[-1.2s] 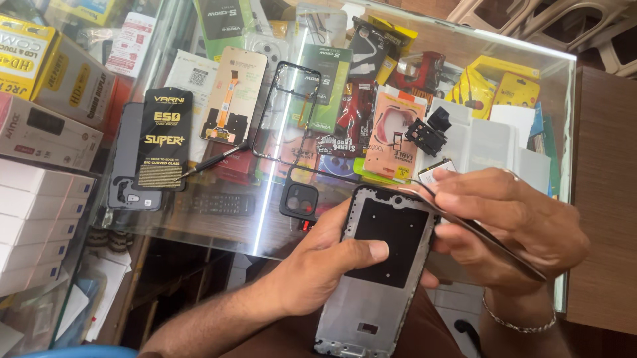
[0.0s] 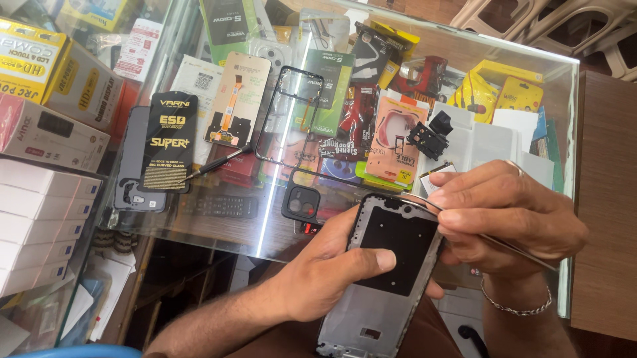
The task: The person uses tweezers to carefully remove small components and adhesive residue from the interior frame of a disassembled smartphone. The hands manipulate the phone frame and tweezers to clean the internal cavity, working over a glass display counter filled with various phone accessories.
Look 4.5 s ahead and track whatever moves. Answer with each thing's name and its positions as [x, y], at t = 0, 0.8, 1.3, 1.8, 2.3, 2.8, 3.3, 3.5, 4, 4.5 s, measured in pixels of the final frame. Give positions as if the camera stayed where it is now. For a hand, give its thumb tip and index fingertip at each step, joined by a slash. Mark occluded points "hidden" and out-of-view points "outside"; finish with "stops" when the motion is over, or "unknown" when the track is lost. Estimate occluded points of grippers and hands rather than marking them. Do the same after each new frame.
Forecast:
curved metal tweezers: [482, 234] [482, 236] [474, 231] [474, 236] [474, 243] [470, 236] [475, 241] [474, 239] [470, 244] [470, 249]
right hand: [451, 241]/[451, 212] [443, 250]/[443, 214] [428, 228]/[437, 215] [434, 239]/[436, 212] [429, 242]/[436, 218] [433, 240]/[437, 220] [435, 241]/[434, 220] [436, 243]/[435, 218] [432, 259]/[426, 221] [428, 264]/[431, 228]

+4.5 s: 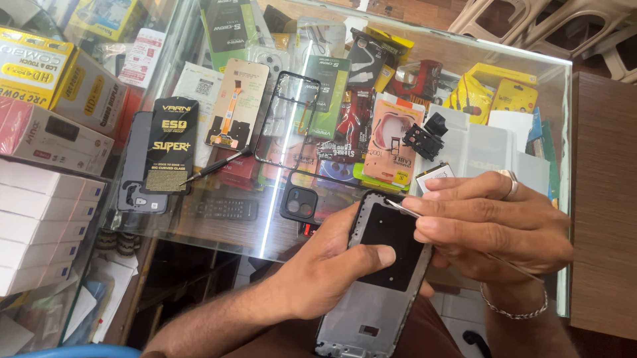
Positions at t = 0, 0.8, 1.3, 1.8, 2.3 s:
left hand: [387, 251]/[422, 222] [387, 261]/[417, 224] [388, 263]/[425, 224] [397, 266]/[420, 239] [402, 263]/[432, 218]
right hand: [425, 257]/[427, 222] [418, 225]/[424, 211] [424, 226]/[427, 219] [415, 238]/[418, 226] [407, 228]/[407, 234]

